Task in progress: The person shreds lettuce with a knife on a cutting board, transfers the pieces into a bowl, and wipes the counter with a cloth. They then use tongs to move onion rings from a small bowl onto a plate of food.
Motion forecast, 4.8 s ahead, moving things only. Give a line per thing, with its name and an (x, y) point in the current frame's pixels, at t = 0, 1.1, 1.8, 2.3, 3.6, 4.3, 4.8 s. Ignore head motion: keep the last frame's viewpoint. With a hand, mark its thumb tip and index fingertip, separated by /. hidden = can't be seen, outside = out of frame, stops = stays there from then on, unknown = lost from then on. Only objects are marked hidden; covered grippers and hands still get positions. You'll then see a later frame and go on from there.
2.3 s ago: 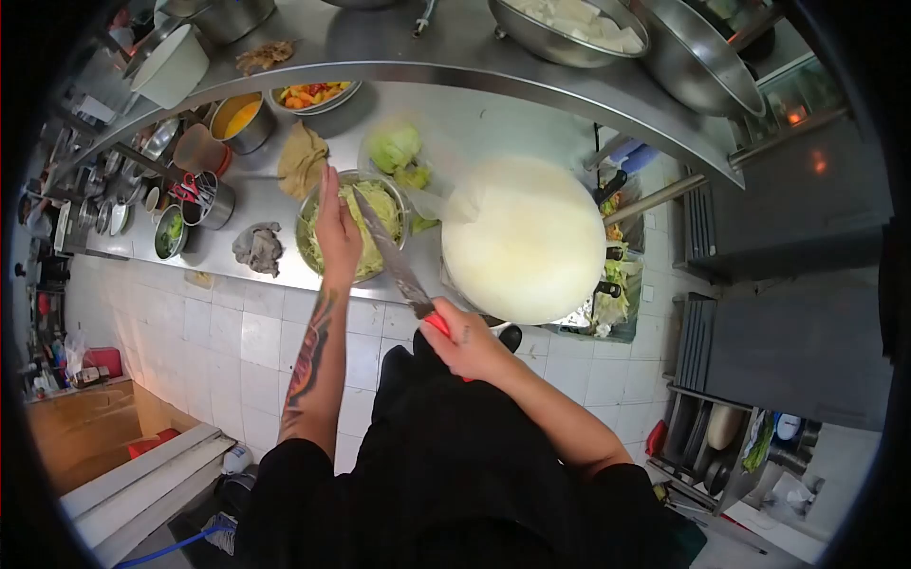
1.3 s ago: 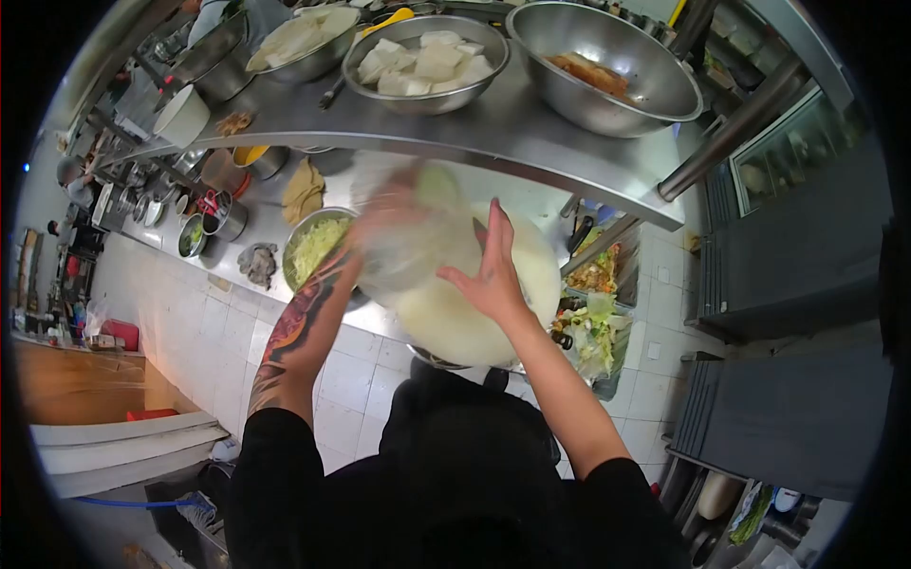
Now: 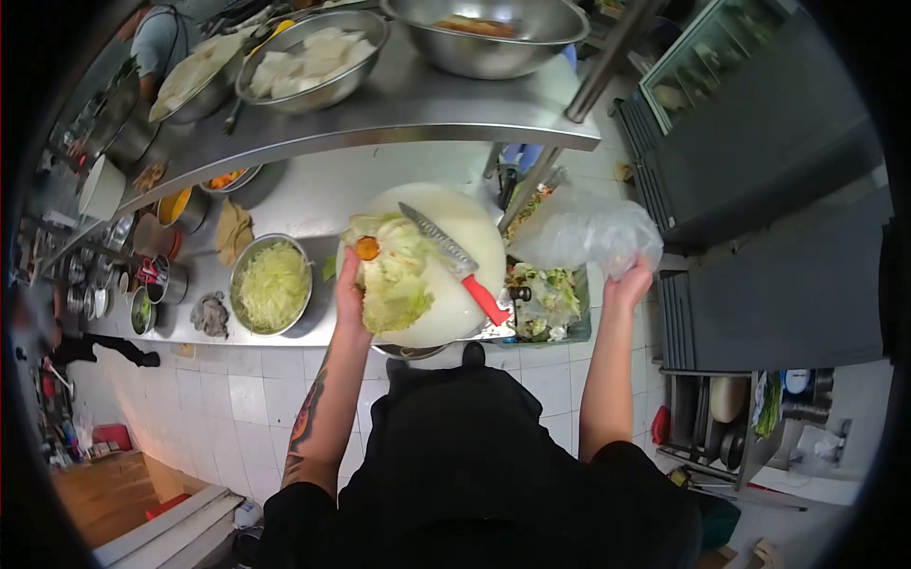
red-handled kitchen knife: (455, 260) (402, 245) (395, 256) (413, 296) (401, 250) (410, 255) (441, 238)
clear plastic bag: (591, 233) (545, 197) stops
lettuce head: (390, 266) (373, 256) (381, 251) (394, 242) (422, 258) (422, 258) (410, 261)
lettuce half: hidden hidden hidden (347, 261) (317, 214) stops
left hand: (347, 244)/(381, 230) (378, 279)/(357, 268) (380, 276)/(371, 259) (360, 277)/(330, 262) (406, 269)/(393, 257) (406, 267)/(394, 256) (403, 266)/(394, 234)
right hand: (637, 246)/(633, 232) (430, 298)/(436, 286) (431, 301)/(444, 297) (446, 338)/(457, 334) (439, 289)/(444, 274) (445, 294)/(452, 284) (460, 281)/(464, 280)

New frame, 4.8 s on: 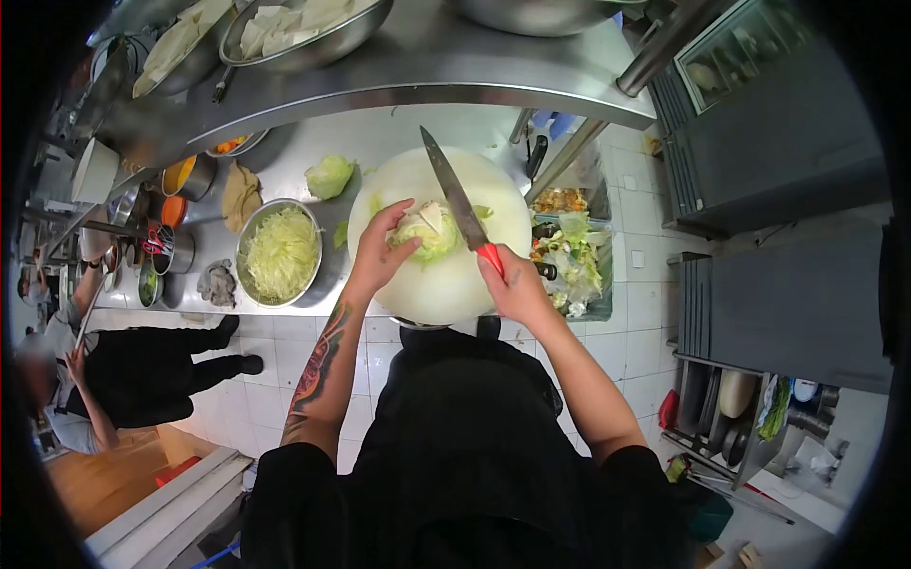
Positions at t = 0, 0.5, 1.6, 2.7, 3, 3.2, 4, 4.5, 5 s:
red-handled kitchen knife: (463, 211) (449, 241) (520, 242) (508, 263) (510, 255) (515, 257) (520, 262) (483, 276) (466, 280)
lettuce head: (427, 232) (422, 233) (433, 223) (421, 237) (418, 240) (418, 240) (434, 255) stops
left hand: (419, 238)/(411, 203) (426, 232)/(413, 198) (435, 235)/(409, 205) (408, 282)/(411, 248) (381, 259)/(381, 221) (401, 278)/(389, 259) (453, 275)/(448, 212) (439, 276)/(423, 243) (440, 275)/(422, 246)
right hand: (481, 258)/(486, 257) (468, 280)/(471, 275) (526, 283)/(522, 277) (519, 315)/(526, 287) (526, 305)/(530, 291) (528, 301)/(535, 289) (524, 310)/(529, 299) (506, 331)/(514, 309) (497, 338)/(504, 314)

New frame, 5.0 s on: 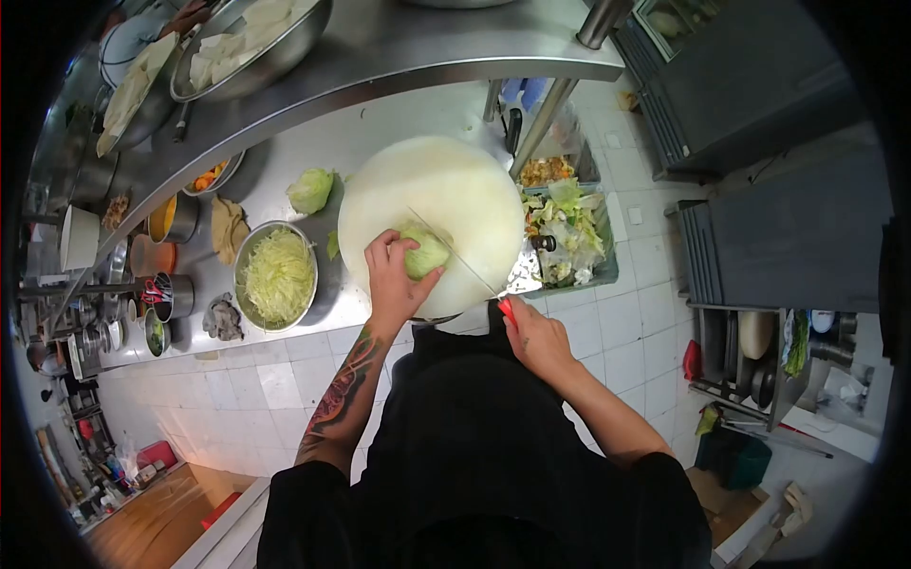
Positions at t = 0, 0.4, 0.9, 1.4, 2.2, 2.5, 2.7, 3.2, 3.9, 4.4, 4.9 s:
red-handled kitchen knife: (465, 266) (486, 270) (520, 250) (520, 245) (484, 235) (473, 249) (460, 235) (455, 235) (465, 245) (460, 245) (449, 236)
lettuce head: (423, 250) (419, 250) (410, 247) (436, 237) (440, 248) (440, 250) (436, 246) stops
left hand: (438, 266)/(414, 241) (432, 265)/(409, 237) (427, 259)/(396, 233) (461, 253)/(460, 199) (432, 236)/(433, 221) (437, 249)/(442, 238) (437, 252)/(441, 239) (435, 255)/(439, 241) (434, 255)/(437, 243) stops
right hand: (507, 319)/(510, 294) (520, 320)/(523, 301) (542, 306)/(547, 286) (548, 290)/(548, 274) (522, 278)/(531, 273) (519, 289)/(534, 282) (500, 269)/(514, 266) (497, 275)/(512, 267) (504, 285)/(518, 277) (492, 276)/(510, 271) (485, 267)/(502, 262)

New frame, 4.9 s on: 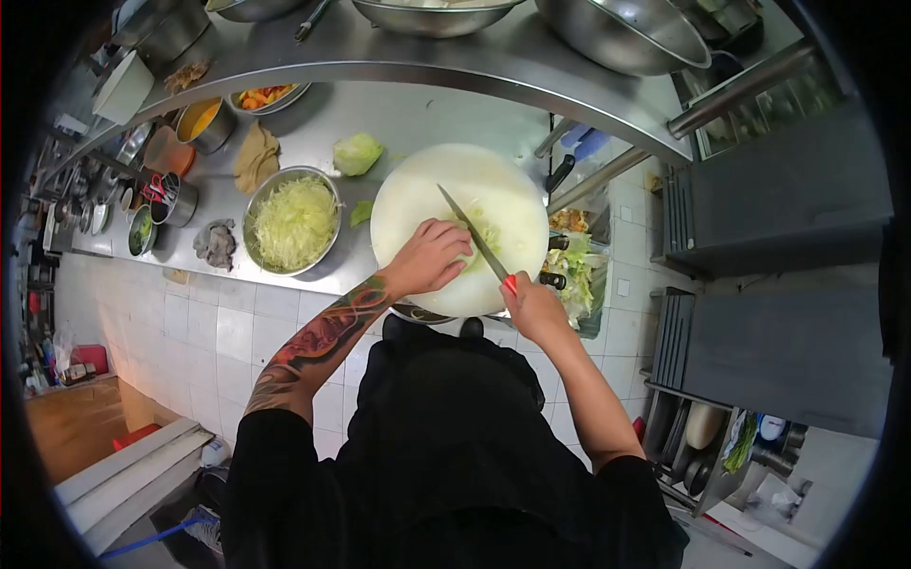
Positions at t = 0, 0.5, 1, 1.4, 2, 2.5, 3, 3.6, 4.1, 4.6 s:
right hand: (504, 283)/(519, 284) (512, 303)/(527, 301) (505, 283)/(519, 283) (496, 286)/(510, 285) (493, 278)/(510, 278) (515, 303)/(532, 300) (490, 281)/(506, 281) (494, 281)/(511, 281) (499, 291)/(516, 289) (499, 298)/(516, 296)

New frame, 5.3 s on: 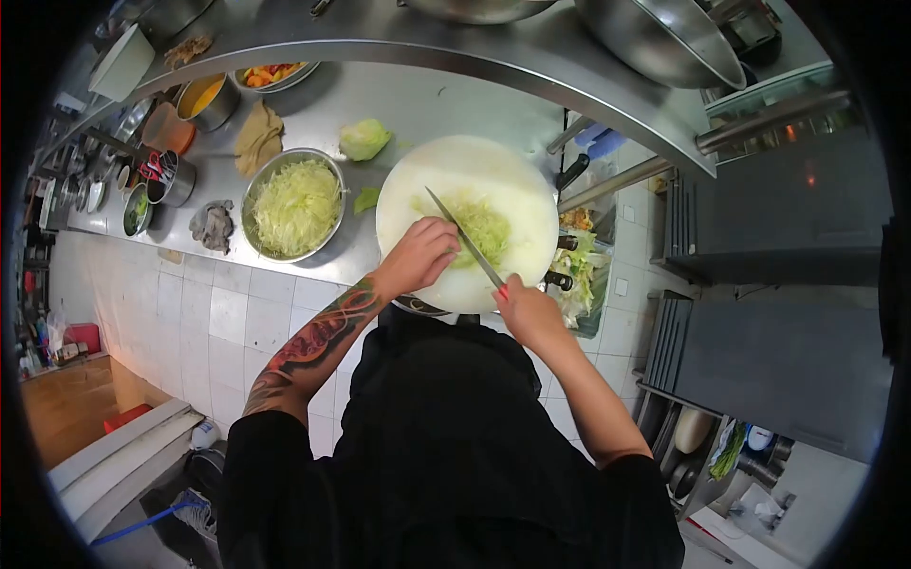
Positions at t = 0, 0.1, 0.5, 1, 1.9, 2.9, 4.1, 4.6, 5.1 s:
right hand: (497, 290)/(512, 290) (487, 274)/(502, 274) (494, 268)/(511, 266) (499, 276)/(514, 273) (496, 273)/(513, 270) (499, 297)/(515, 295) (497, 297)/(513, 293) (492, 284)/(509, 281) (503, 301)/(518, 294)

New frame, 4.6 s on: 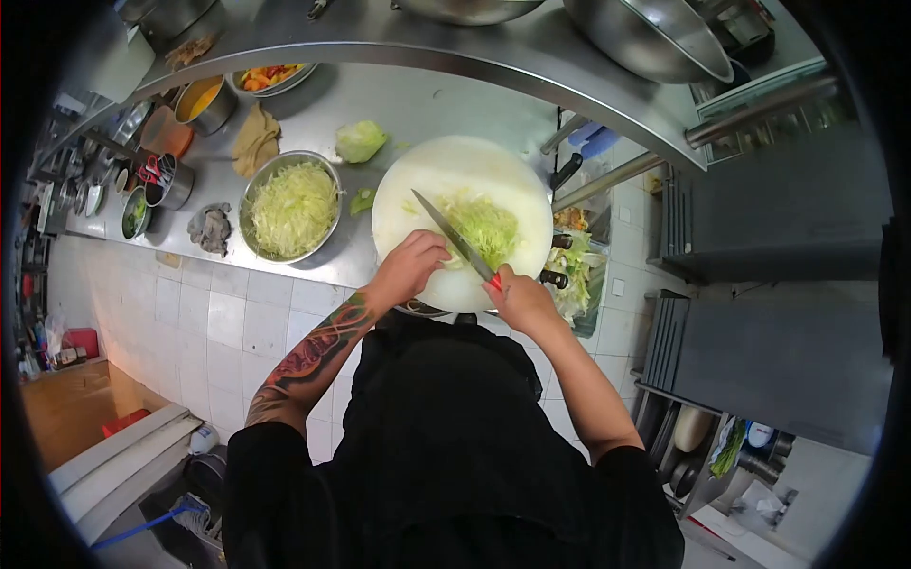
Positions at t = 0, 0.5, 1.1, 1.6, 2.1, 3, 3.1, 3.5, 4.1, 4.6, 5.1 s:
red-handled kitchen knife: (460, 245) (466, 257) (460, 253) (451, 247) (456, 260) (448, 263) (449, 261) (443, 263) (479, 252) (531, 298) (510, 249)
left hand: (442, 266)/(444, 256) (442, 261)/(443, 252) (442, 260)/(443, 255) (436, 261)/(439, 257) (431, 258)/(437, 257) (419, 260)/(431, 257) (417, 260)/(428, 257) (412, 262)/(425, 258) (437, 274)/(446, 268) (460, 265)/(467, 223) (500, 260)/(477, 199)
right hand: (487, 282)/(504, 279) (498, 299)/(513, 292) (489, 296)/(505, 290) (478, 285)/(496, 282) (487, 301)/(504, 297) (473, 302)/(491, 297) (478, 299)/(495, 293) (474, 306)/(490, 300) (503, 304)/(512, 287) (564, 344)/(579, 323) (512, 300)/(519, 275)

